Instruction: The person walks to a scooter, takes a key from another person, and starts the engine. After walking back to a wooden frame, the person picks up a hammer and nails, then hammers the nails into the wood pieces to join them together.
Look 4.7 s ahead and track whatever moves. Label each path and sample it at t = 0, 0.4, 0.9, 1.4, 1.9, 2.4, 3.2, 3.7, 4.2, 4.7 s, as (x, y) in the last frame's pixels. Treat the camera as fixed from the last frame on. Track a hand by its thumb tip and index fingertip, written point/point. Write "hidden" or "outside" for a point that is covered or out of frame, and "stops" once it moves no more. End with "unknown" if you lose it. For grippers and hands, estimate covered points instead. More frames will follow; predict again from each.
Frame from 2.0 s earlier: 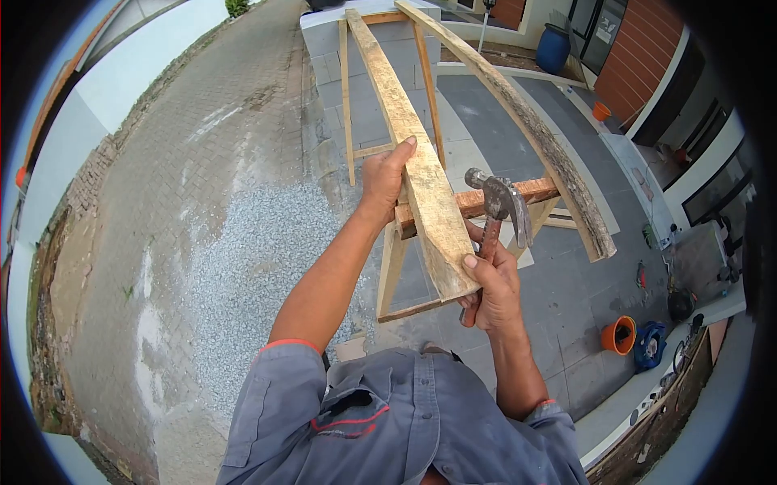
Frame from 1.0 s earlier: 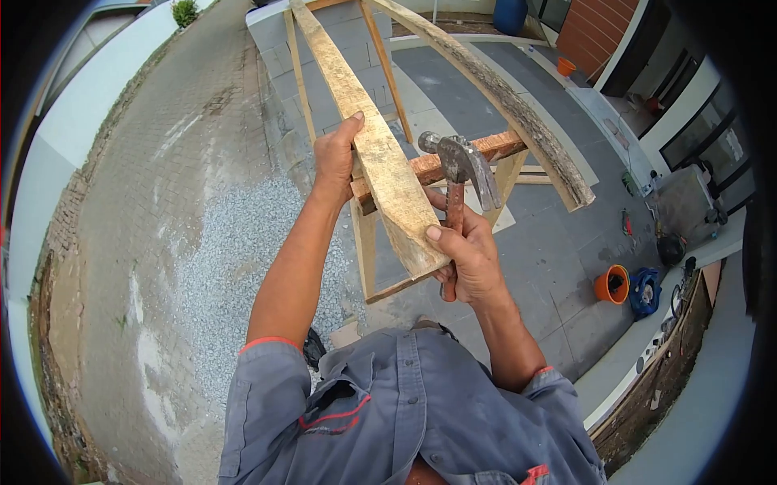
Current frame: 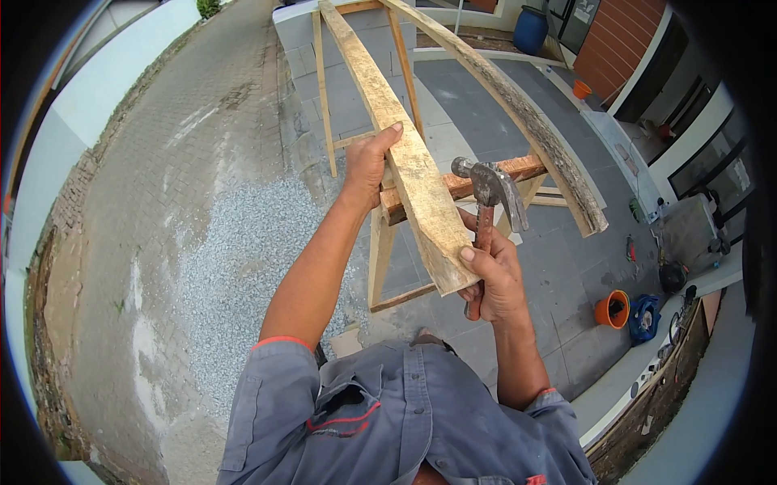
claw hammer with reddish-brown handle: (486, 215) (490, 217) (488, 302) (499, 287) (513, 269) (603, 204) (531, 94) (510, 62) (584, 34) hidden
long pale wooden beam with tapered end: (398, 136) (399, 134) (386, 110) (386, 110) (386, 110) (386, 110) (386, 110) (386, 110) (386, 110) (375, 98)
steel nail: hidden hidden (290, 201) (297, 291) (340, 167) (420, 151) (428, 164) (429, 166) (432, 165) (425, 170)
left hand: (399, 129)/(405, 139) (384, 123)/(392, 139) (296, 205)/(295, 190) (291, 280)/(289, 270) (350, 164)/(343, 149) (425, 146)/(429, 143) (436, 162)/(441, 162) (435, 171)/(435, 170) (435, 170)/(441, 168) (434, 127)/(432, 134)
right hand: (465, 250)/(454, 215) (480, 242)/(463, 218) (486, 316)/(491, 306) (493, 385)/(498, 386) (508, 288)/(507, 280) (594, 222)/(592, 198) (530, 129)/(544, 69) (509, 106)/(507, 54) (548, 114)/(554, 60) (583, 13)/outside

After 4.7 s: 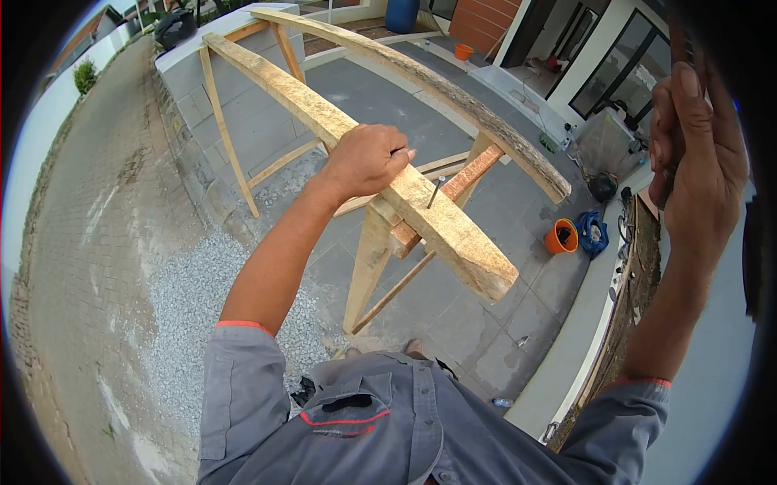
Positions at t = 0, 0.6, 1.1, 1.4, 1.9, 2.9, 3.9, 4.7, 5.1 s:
claw hammer with reddish-brown handle: hidden (608, 109) (498, 191) (712, 125) (698, 75) hidden hidden (495, 181) (418, 142)
left hand: (410, 147)/(403, 153) (407, 153)/(391, 162) (406, 155)/(391, 164) (406, 153)/(392, 162) (406, 153)/(390, 161) (402, 152)/(389, 162) (401, 152)/(390, 157) (385, 144)/(362, 143) (384, 145)/(360, 144)
right hand: (638, 89)/(640, 43) (663, 128)/(650, 76) (558, 204)/(553, 186) (685, 126)/(666, 82) (668, 104)/(646, 83) (643, 51)/(618, 31) (656, 100)/(633, 73) (488, 203)/(496, 175) (457, 143)/(418, 114)

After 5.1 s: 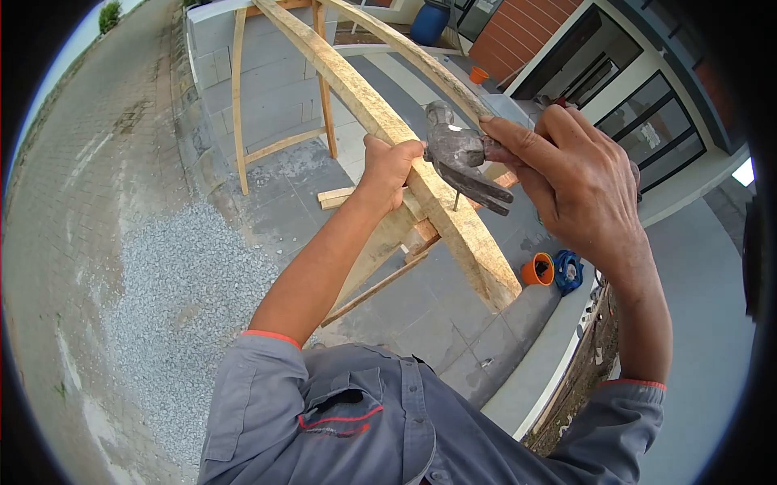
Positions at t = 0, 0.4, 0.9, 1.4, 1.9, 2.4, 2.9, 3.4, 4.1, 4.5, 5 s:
claw hammer with reddish-brown handle: (492, 149) (456, 154) (454, 153) (458, 166) (465, 166) (474, 175) (496, 56) (528, 16) (496, 143) (556, 127) (523, 157)
left hand: (423, 145)/(396, 139) (421, 142)/(395, 137) (421, 143)/(399, 136) (422, 144)/(395, 136) (420, 144)/(404, 136) (421, 143)/(397, 135) (419, 139)/(416, 137) stops
right hand: (523, 160)/(500, 126) (476, 159)/(465, 139) (473, 163)/(469, 145) (482, 174)/(470, 153) (485, 189)/(469, 158) (487, 190)/(483, 152) (489, 78)/(496, 55) (490, 49)/(488, 46) (519, 138)/(529, 135) (531, 161)/(540, 153) (554, 166)/(563, 166)

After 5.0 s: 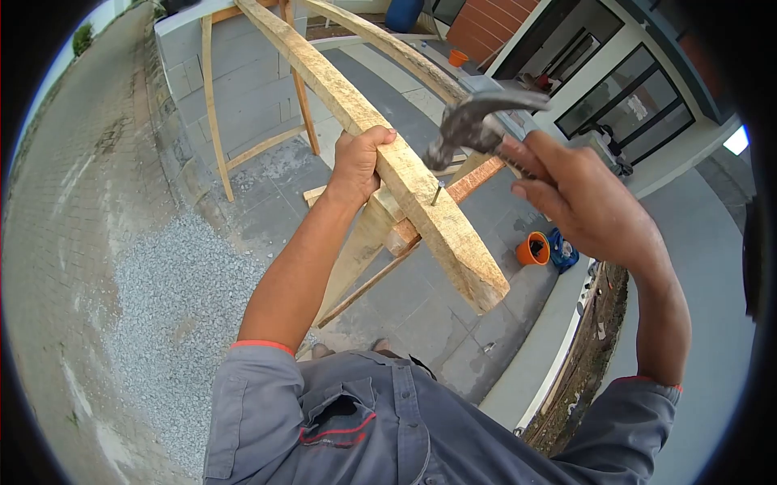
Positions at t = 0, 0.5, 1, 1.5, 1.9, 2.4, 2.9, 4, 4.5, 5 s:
claw hammer with reddish-brown handle: (506, 148) (504, 176) (500, 182) (488, 202) (494, 187) (480, 200) (491, 199) (461, 187) (297, 182) (377, 188)
long pale wooden beam with tapered end: (364, 119) (365, 119) (363, 117) (360, 117) (362, 118) (360, 116) (359, 119) (365, 89) (394, 130) (430, 139)
left hand: (390, 130)/(389, 127) (387, 130)/(386, 124) (384, 127)/(382, 123) (383, 127)/(384, 124) (384, 131)/(382, 125) (384, 127)/(382, 120) (381, 127)/(382, 122) (440, 251)/(436, 206) (308, 201)/(322, 197) (363, 192)/(341, 195)
right hand: (542, 157)/(552, 155) (526, 171)/(547, 181) (510, 194)/(536, 200) (508, 214)/(526, 208) (530, 184)/(544, 189) (513, 213)/(523, 205) (532, 213)/(535, 213) (485, 245)/(505, 207) (426, 282)/(464, 228) (429, 275)/(454, 250)

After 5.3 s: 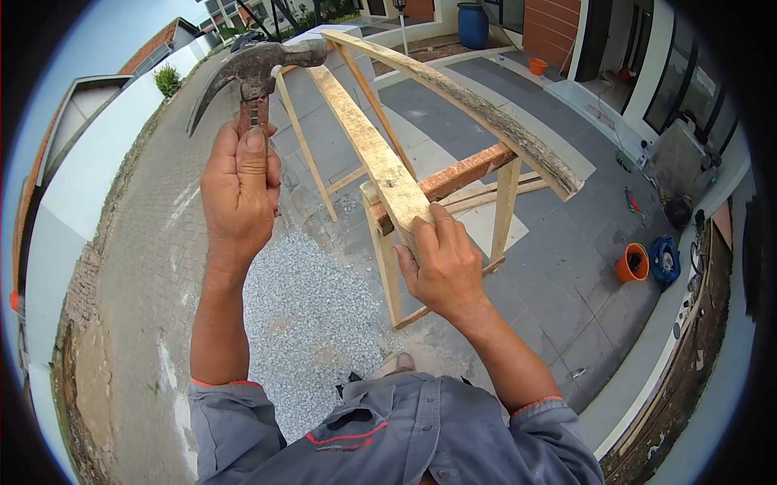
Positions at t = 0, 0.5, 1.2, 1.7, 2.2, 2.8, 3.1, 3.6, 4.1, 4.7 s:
claw hammer with reddish-brown handle: (254, 115) (281, 129) (489, 39) (423, 88) (406, 110) outside (443, 148) (439, 161) (426, 182) (398, 202)
long pale wooden beam with tapered end: (374, 150) (375, 150) (370, 144) (370, 140) (371, 139) (371, 144) (370, 141) (368, 140) (364, 137) (353, 129)
left hand: (272, 139)/(289, 151) (271, 126)/(316, 132) (368, 135)/(349, 141) (381, 146)/(388, 149) (380, 146)/(386, 148) (379, 144)/(384, 147) (377, 143)/(383, 145) stops
right hand: (405, 249)/(421, 223) (404, 246)/(431, 202) (481, 70)/(477, 56) (442, 107)/(455, 100) (426, 118)/(450, 113) outside (460, 151)/(479, 146) (461, 163)/(479, 162) (449, 200)/(464, 190) (409, 226)/(426, 206)

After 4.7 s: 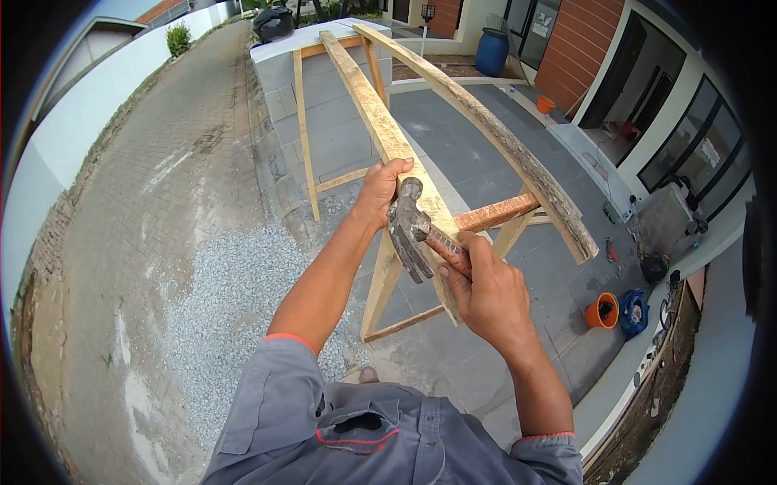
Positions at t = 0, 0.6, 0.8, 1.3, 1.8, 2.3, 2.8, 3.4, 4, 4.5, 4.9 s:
claw hammer with reddish-brown handle: (439, 242) (440, 240) (444, 240) (444, 239) (459, 232) (479, 218) (549, 282) (555, 383) (588, 294) (587, 268) (569, 199)
long pale wooden beam with tapered end: (390, 142) (384, 146) (384, 145) (383, 147) (395, 166) (395, 162) (398, 166) (331, 151) stops
left hand: (410, 162)/(412, 162) (403, 161)/(401, 159) (403, 160)/(402, 159) (401, 161)/(402, 160) (388, 153)/(408, 161) (384, 156)/(408, 165) (387, 156)/(404, 164) (356, 307)/(354, 308) (464, 350)/(456, 352) (583, 251)/(578, 250) (607, 196)/(605, 198)
right hand: (447, 270)/(469, 254) (450, 267)/(469, 247) (451, 267)/(471, 248) (452, 268)/(473, 248) (457, 257)/(474, 246) (463, 250)/(477, 254) (519, 277)/(527, 279) (548, 389)/(555, 398) (583, 300)/(587, 307) (582, 272)/(585, 279) (567, 205)/(571, 208)

